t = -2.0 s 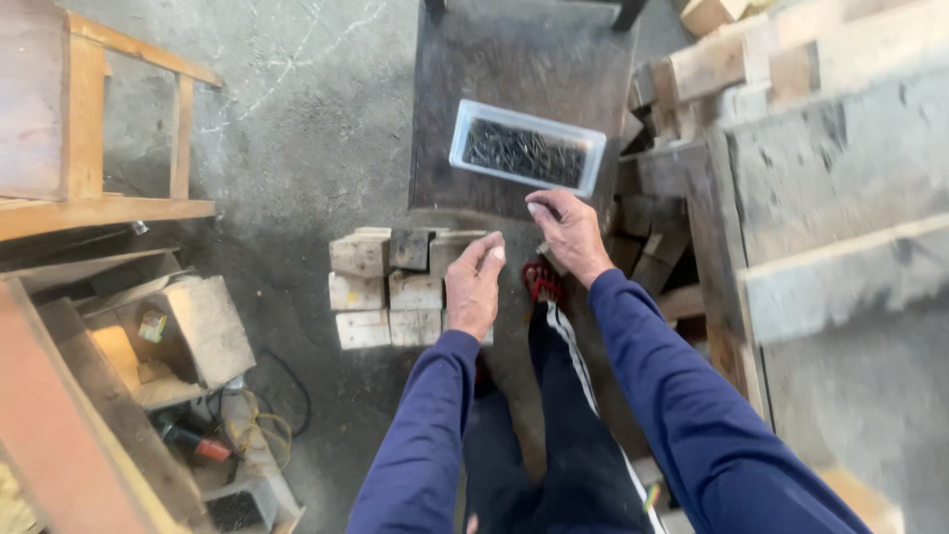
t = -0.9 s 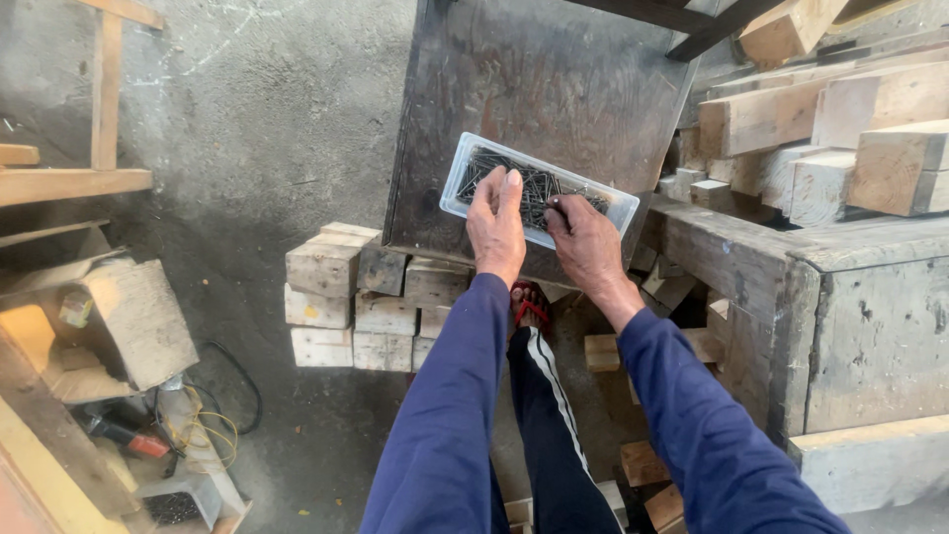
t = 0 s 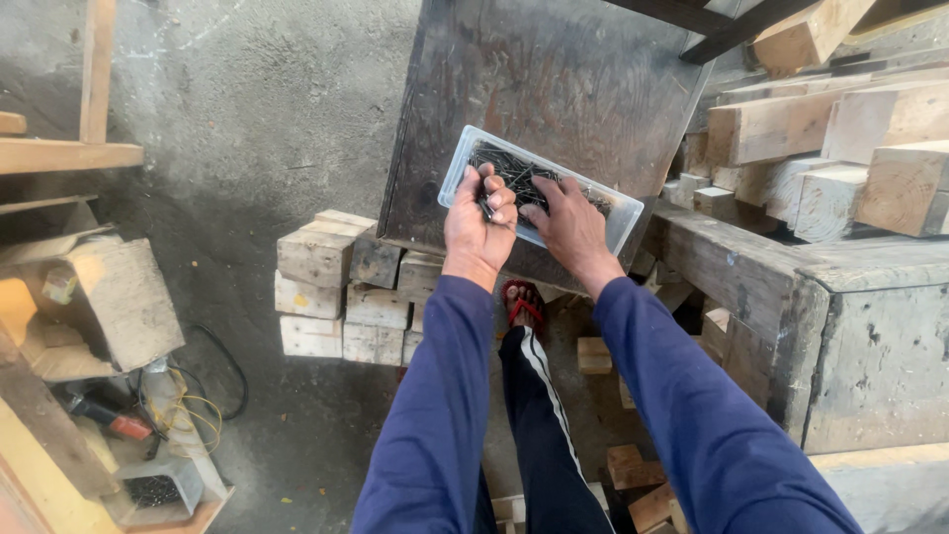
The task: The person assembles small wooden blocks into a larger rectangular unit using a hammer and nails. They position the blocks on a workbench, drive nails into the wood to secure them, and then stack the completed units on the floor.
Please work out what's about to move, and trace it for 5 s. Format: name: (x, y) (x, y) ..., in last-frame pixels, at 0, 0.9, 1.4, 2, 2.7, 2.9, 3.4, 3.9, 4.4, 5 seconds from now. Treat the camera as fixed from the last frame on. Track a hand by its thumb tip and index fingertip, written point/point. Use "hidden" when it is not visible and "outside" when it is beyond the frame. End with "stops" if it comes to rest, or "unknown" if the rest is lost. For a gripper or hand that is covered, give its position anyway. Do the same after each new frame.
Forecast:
handful of nails: (486, 203) (527, 232) (498, 264) (567, 333) outside outside outside outside outside outside
left hand: (466, 137)/(490, 137) (487, 162)/(525, 181) (466, 193)/(489, 209) (536, 260)/(578, 294) outside outside outside outside outside outside
right hand: (508, 186)/(522, 153) (537, 225)/(542, 209) (528, 191)/(539, 188) (573, 331)/(569, 321) outside outside outside outside outside outside

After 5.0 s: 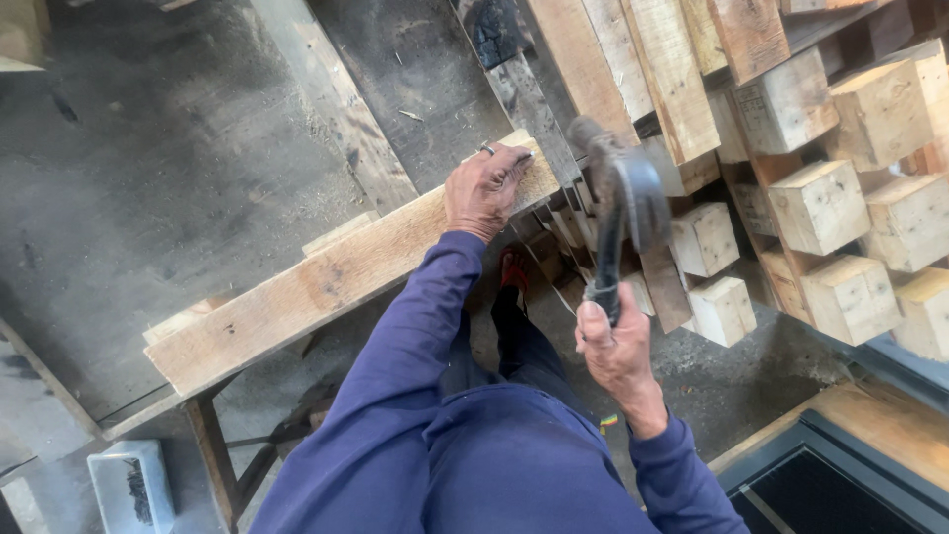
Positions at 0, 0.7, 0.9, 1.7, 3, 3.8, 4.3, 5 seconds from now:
black-handled claw hammer: (611, 245) (601, 274) (709, 282) (631, 227) (585, 248) (564, 273) (564, 278) (583, 289)
handful of nails: (473, 160) (439, 154) (442, 164) (446, 155) (468, 190) (487, 220) (462, 211) (459, 191)
left hand: (528, 162)/(526, 157) (447, 136)/(446, 134) (449, 152)/(438, 139) (450, 138)/(454, 134) (455, 156)/(460, 147) (482, 190)/(480, 186) (474, 165)/(479, 169) (508, 198)/(506, 187)
right hand: (580, 294)/(585, 300) (584, 329)/(580, 335) (658, 350)/(639, 323) (602, 267)/(597, 269) (580, 298)/(575, 307) (559, 305)/(556, 321) (560, 305)/(558, 323) (567, 340)/(565, 338)

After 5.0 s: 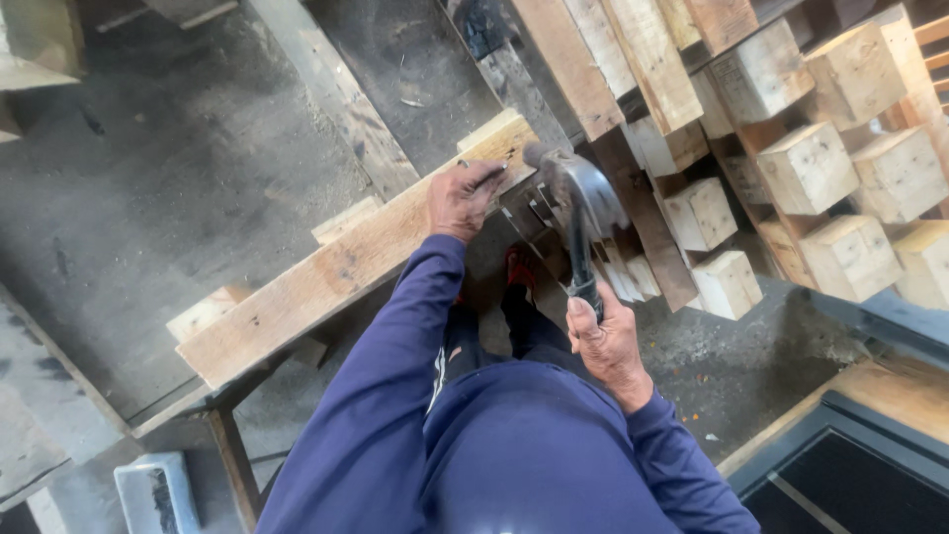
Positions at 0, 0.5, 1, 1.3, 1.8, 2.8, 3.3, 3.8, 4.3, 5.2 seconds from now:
black-handled claw hammer: (580, 245) (712, 264) (795, 258) (555, 232) (635, 248) (443, 64) (464, 89) stops
handful of nails: (457, 172) (454, 160) (430, 157) (430, 163) (434, 161) hidden hidden hidden hidden hidden
long wooden plank: (362, 252) (362, 252) (362, 252) (362, 252) (362, 252) (362, 252) (362, 252) (347, 240) (363, 236) (370, 238)
left hand: (504, 176)/(502, 166) (472, 150)/(467, 128) (442, 144)/(434, 141) (436, 148)/(434, 143) (437, 146)/(434, 139) (234, 342)/(223, 353) (209, 349)/(212, 351) (360, 289)/(299, 236) (377, 286)/(325, 223) (365, 275)/(331, 224)
right hand: (571, 300)/(569, 302) (633, 342)/(618, 307) (744, 287)/(708, 260) (565, 276)/(569, 287) (586, 262)/(589, 268) (480, 99)/(498, 66) (469, 264)/(466, 255) (414, 268)/(427, 193) (410, 258)/(381, 192) (409, 255)/(373, 203)

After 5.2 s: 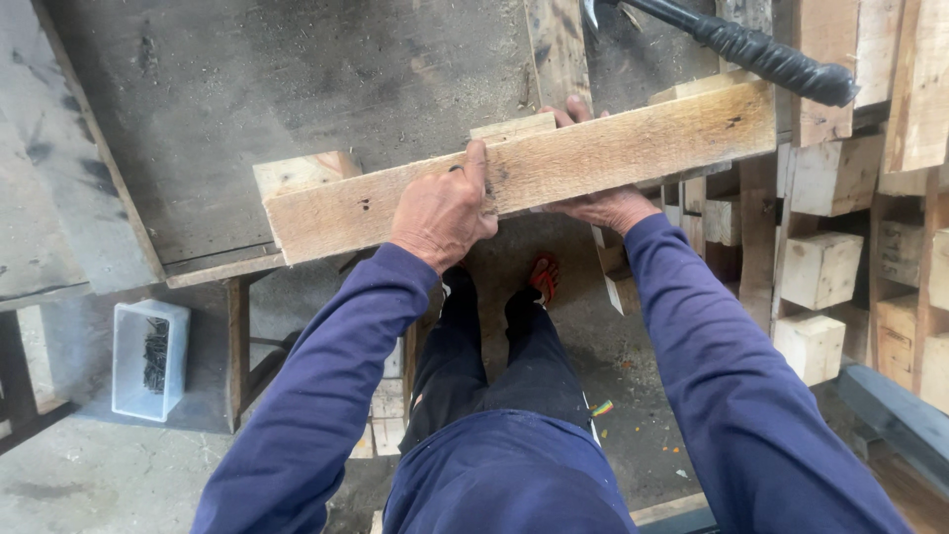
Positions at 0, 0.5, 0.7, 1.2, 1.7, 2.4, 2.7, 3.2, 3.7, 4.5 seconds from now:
black-handled claw hammer: (709, 33) (709, 33) (709, 33) (709, 33) (709, 33) (709, 33) (709, 33) (709, 33) (706, 14) (611, 267)
left hand: (484, 211)/(473, 138) (482, 215)/(470, 138) (481, 213)/(469, 139) (483, 224)/(470, 146) (484, 227)/(469, 144) (482, 213)/(470, 132) (482, 211)/(468, 131) (465, 172)/(457, 182) (469, 246)/(489, 232) (485, 236)/(501, 215)
right hand: (524, 205)/(517, 132) (522, 215)/(524, 127) (522, 218)/(526, 129) (566, 205)/(578, 186) (649, 165)/(619, 165) (515, 198)/(509, 126) (501, 202)/(494, 128) (567, 249)/(575, 216) (712, 49)/(753, 25) (615, 326)/(599, 317)

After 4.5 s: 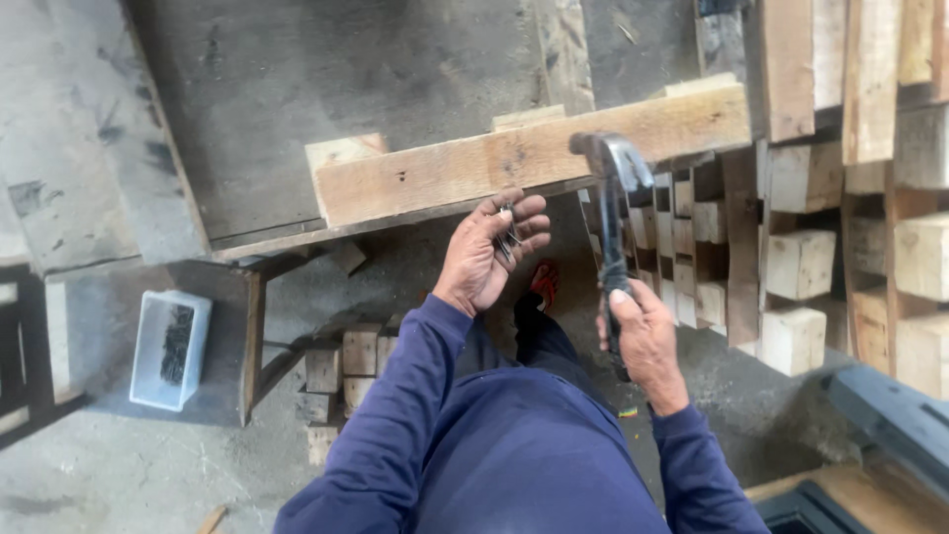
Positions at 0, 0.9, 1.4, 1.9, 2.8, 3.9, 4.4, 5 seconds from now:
black-handled claw hammer: (612, 240) (602, 243) (606, 239) (607, 225) (923, 373) (611, 212) (597, 224) (594, 241)
handful of nails: (506, 240) (516, 199) (529, 148) (541, 148) (489, 106) (485, 98) (479, 141) (489, 175)
left hand: (504, 213)/(517, 196) (527, 162)/(525, 167) (558, 141)/(554, 132) (563, 145)/(562, 138) (502, 83)/(491, 84) (493, 84)/(494, 77) (467, 101)/(475, 99) (496, 136)/(486, 144)
right hand: (617, 293)/(602, 288) (601, 287)/(587, 290) (608, 288)/(593, 292) (604, 271)/(600, 284) (766, 348)/(737, 280) (607, 248)/(605, 272) (595, 262)/(587, 283) (586, 274)/(580, 294)

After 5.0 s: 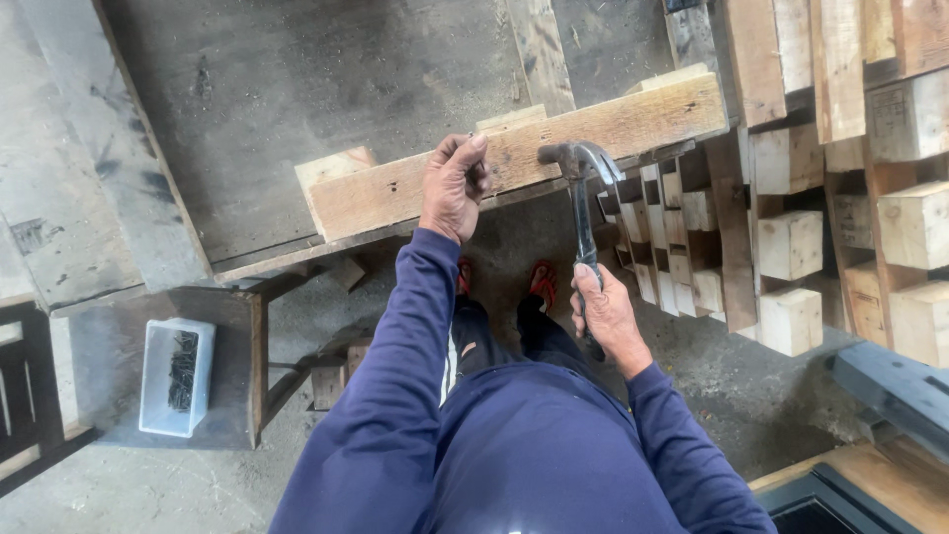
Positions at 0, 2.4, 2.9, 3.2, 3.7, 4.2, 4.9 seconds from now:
black-handled claw hammer: (584, 234) (881, 355) (563, 231) (514, 86) (484, 66) stops
handful of nails: (476, 178) (446, 126) (446, 118) (372, 139) hidden hidden hidden
small wooden block: (334, 168) (334, 168) (334, 168) (334, 168) (334, 168) (336, 158) (361, 165)
left hand: (480, 139)/(471, 148) (454, 102)/(452, 96) (453, 99)/(455, 96) (377, 107)/(393, 133) (318, 185)/(310, 189) (322, 191)/(317, 190) (358, 250)/(319, 169)
right hand: (578, 267)/(575, 287) (798, 354)/(753, 271) (560, 268)/(566, 284) (531, 139)/(551, 122) (463, 248)/(449, 221) (388, 215)/(372, 139) (413, 225)/(391, 163)

